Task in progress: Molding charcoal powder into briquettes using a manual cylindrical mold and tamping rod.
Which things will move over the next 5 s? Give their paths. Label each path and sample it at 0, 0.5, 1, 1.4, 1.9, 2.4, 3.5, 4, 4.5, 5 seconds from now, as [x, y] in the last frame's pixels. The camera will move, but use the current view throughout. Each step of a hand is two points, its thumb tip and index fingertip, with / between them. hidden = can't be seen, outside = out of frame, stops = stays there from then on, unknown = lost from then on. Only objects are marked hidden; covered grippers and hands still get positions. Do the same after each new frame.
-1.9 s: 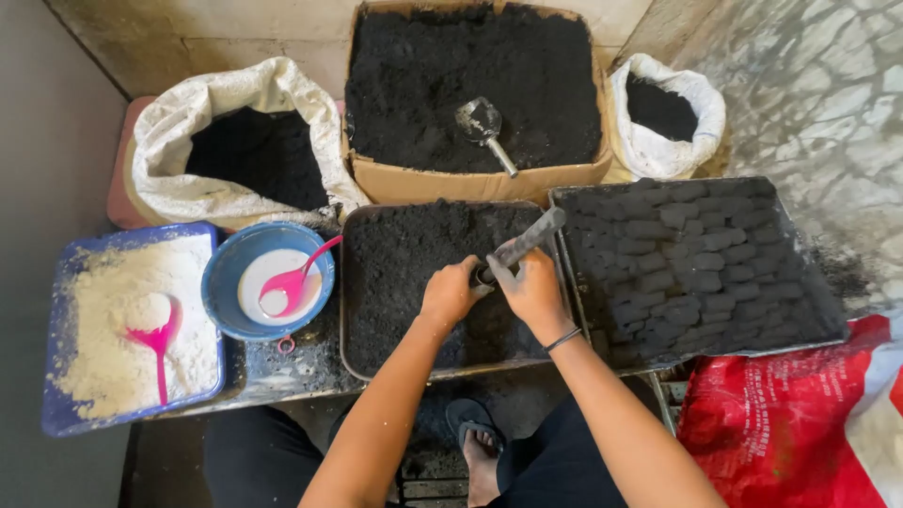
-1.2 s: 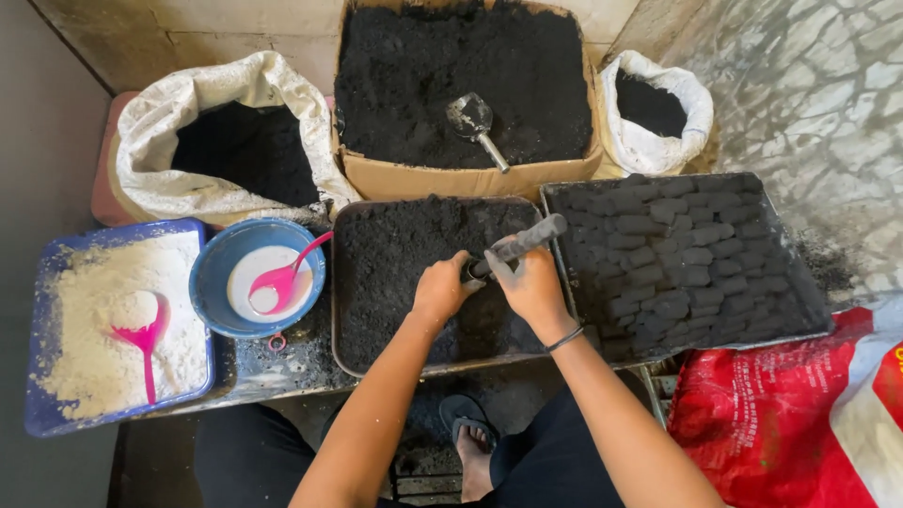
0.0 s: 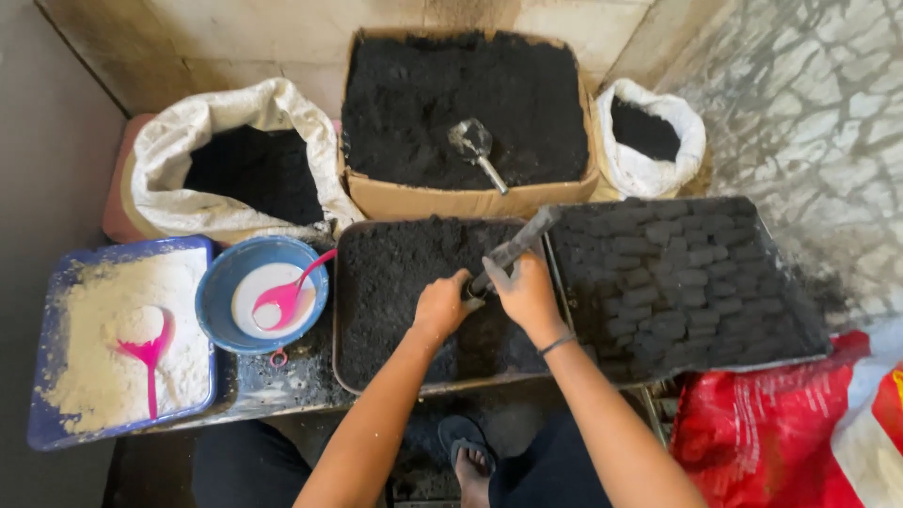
long dark tamping rod: [514, 247] [519, 254] [521, 238] [508, 239] [533, 236] [514, 252] [492, 233] [505, 243] [511, 241] [497, 244]
left hand: [478, 305]/[471, 285] [481, 302]/[471, 284] [480, 305]/[472, 286] [479, 305]/[470, 284] [480, 306]/[470, 284] [480, 306]/[473, 285] [494, 266]/[486, 240] [495, 272]/[495, 246] [501, 265]/[503, 242] [493, 270]/[491, 248]
right hand: [486, 257]/[492, 264] [493, 264]/[497, 268] [498, 248]/[506, 270] [486, 254]/[491, 264] [507, 245]/[514, 253] [485, 270]/[496, 269] [465, 297]/[477, 285] stops

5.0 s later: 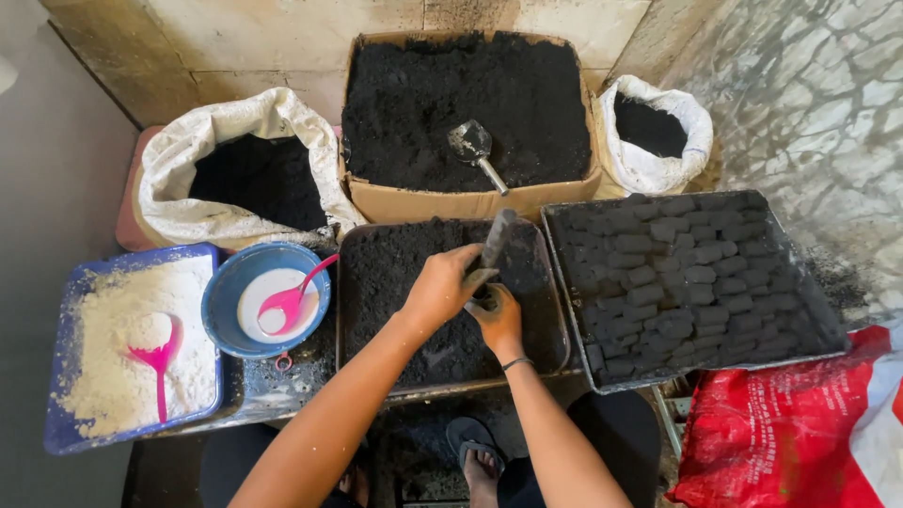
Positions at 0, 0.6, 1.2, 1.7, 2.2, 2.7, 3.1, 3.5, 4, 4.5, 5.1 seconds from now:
long dark tamping rod: [494, 247] [503, 216] [480, 214] [493, 251] [493, 243] [484, 253] [530, 225] [529, 261] [540, 245] [516, 251] [508, 262]
metal cylindrical mold: [485, 299] [483, 298] [480, 293] [483, 299] [487, 289] [467, 300] stops
left hand: [490, 273]/[488, 250] [506, 249]/[500, 227] [494, 246]/[485, 229] [490, 272]/[487, 250] [489, 271]/[488, 247] [476, 309]/[472, 279] [482, 303]/[476, 282] stops
right hand: [467, 301]/[475, 292] [468, 301]/[477, 298] [463, 301]/[475, 296] [469, 300]/[474, 293] [468, 299]/[487, 272] [467, 285]/[480, 284] [482, 262]/[497, 262] [482, 287]/[491, 284] [490, 274]/[502, 268] [482, 282]/[488, 278] [479, 288]/[485, 286]

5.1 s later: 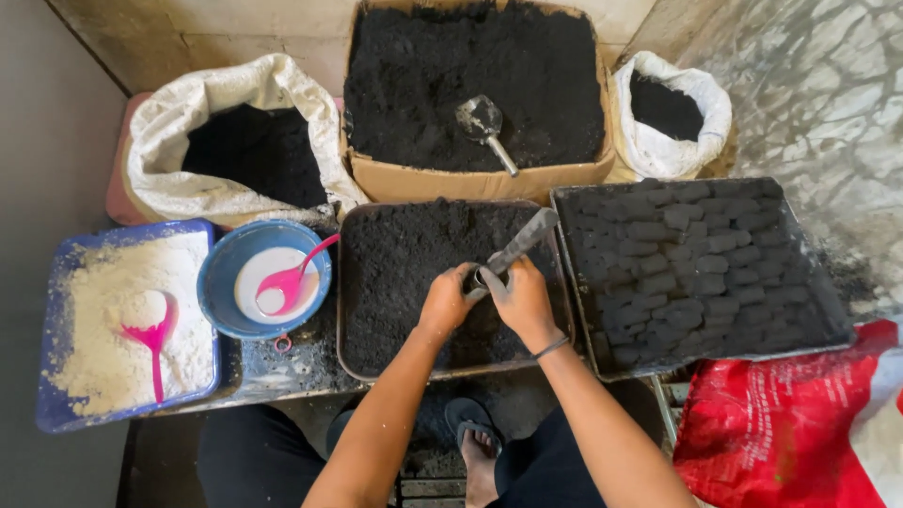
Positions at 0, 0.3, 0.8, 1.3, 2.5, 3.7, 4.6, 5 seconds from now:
long dark tamping rod: [516, 246] [518, 251] [519, 241] [540, 240] [513, 242] [536, 231] [537, 235] [539, 239]

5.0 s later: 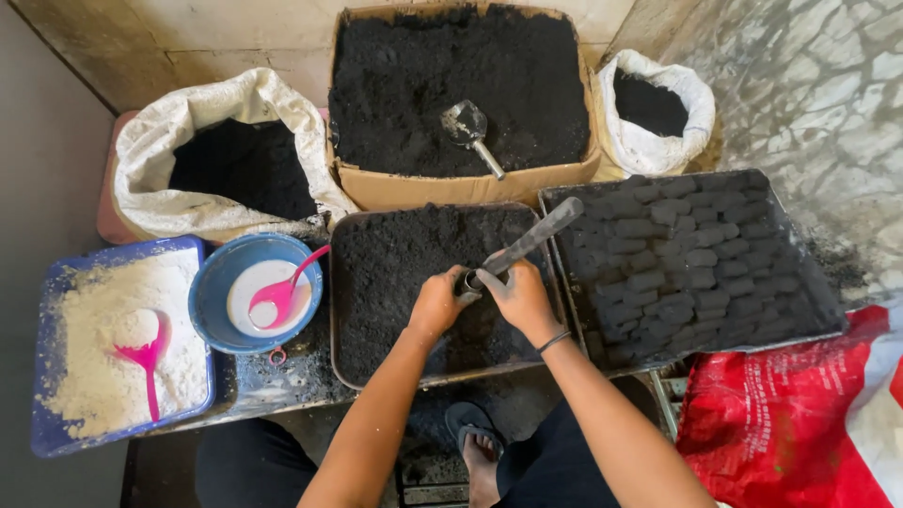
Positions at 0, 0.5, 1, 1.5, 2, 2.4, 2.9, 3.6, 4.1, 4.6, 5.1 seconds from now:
long dark tamping rod: [526, 243] [517, 244] [526, 246] [508, 246] [508, 248] [581, 226] [514, 279] stops
metal cylindrical mold: [468, 284] [467, 283] [469, 281] [467, 284] [468, 283] [472, 284] [472, 287] [473, 285] [486, 275] [460, 288] [473, 295]
left hand: [476, 299]/[470, 279] [476, 300]/[470, 278] [474, 297]/[469, 277] [475, 298]/[469, 277] [474, 301]/[469, 279] [472, 300]/[467, 278] [471, 303]/[466, 279] [467, 299]/[463, 278] [456, 294]/[451, 272] [468, 297]/[453, 275] [477, 305]/[472, 277]
right hand: [479, 271]/[486, 268] [477, 269]/[482, 267] [484, 263]/[486, 263] [477, 268]/[484, 265] [476, 274]/[481, 271] [536, 251]/[544, 265] [509, 291]/[518, 296] [464, 298]/[468, 276] [495, 271]/[508, 260] [494, 285]/[491, 288] [503, 275]/[505, 268]

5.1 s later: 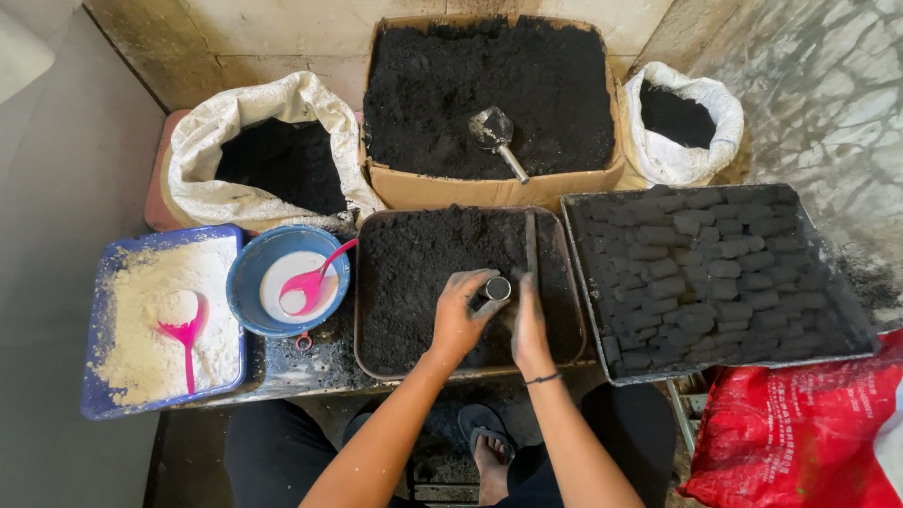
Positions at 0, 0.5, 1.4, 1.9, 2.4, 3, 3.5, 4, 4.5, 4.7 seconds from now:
long dark tamping rod: [532, 268] [532, 268] [532, 268] [532, 268] [536, 290] [564, 259] [515, 332] [511, 362] [513, 373] [510, 380]
metal cylindrical mold: [495, 291] [500, 297] [505, 296] [465, 276] [456, 284] [460, 276] [458, 228] [465, 218] [476, 244] [481, 256]
left hand: [499, 300]/[495, 273] [496, 301]/[498, 274] [506, 298]/[504, 271] [474, 264]/[452, 264] [465, 270]/[466, 281] [463, 263]/[466, 275] [453, 211]/[462, 222] [472, 210]/[474, 220] [484, 237]/[483, 246] [491, 250]/[489, 261]
right hand: [525, 273]/[527, 268] [520, 281]/[512, 262] [500, 305]/[509, 279] [518, 291]/[525, 289] [526, 307]/[538, 306] [547, 266]/[549, 259] [510, 296]/[499, 309] [490, 313]/[487, 336] [487, 326]/[487, 351] [487, 328]/[485, 354]

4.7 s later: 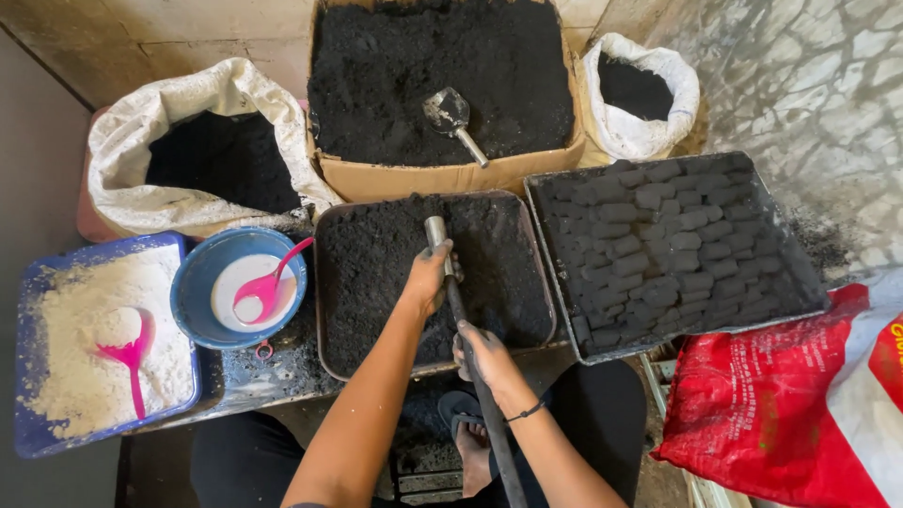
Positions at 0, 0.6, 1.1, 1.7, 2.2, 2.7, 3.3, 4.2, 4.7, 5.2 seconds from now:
long dark tamping rod: [477, 374] [495, 391] [498, 391] [486, 348] [432, 314] [429, 323] [433, 331] [433, 331] [433, 331] [418, 311]
metal cylindrical mold: [442, 247] [483, 285] [491, 292] [467, 255] [387, 244] [386, 252] stops
black charcoal briquette: hidden hidden hidden [509, 270] [509, 261] [499, 267] [457, 285] [496, 283] [639, 234] [632, 231]
left hand: [453, 239]/[451, 250] [502, 287]/[488, 297] [506, 295]/[492, 303] [487, 264]/[465, 266] [402, 250]/[388, 261] [416, 267]/[378, 254] [459, 280]/[450, 261] [481, 286]/[473, 271] [403, 269]/[400, 271] [402, 265]/[370, 269]
right hand: [452, 321]/[453, 347] [481, 318]/[477, 333] [485, 330]/[483, 337] [462, 295]/[481, 283] [487, 271]/[510, 259] [489, 279]/[499, 275] [451, 314]/[473, 255] [483, 304]/[501, 269] [611, 236]/[650, 227] [421, 344]/[438, 320]

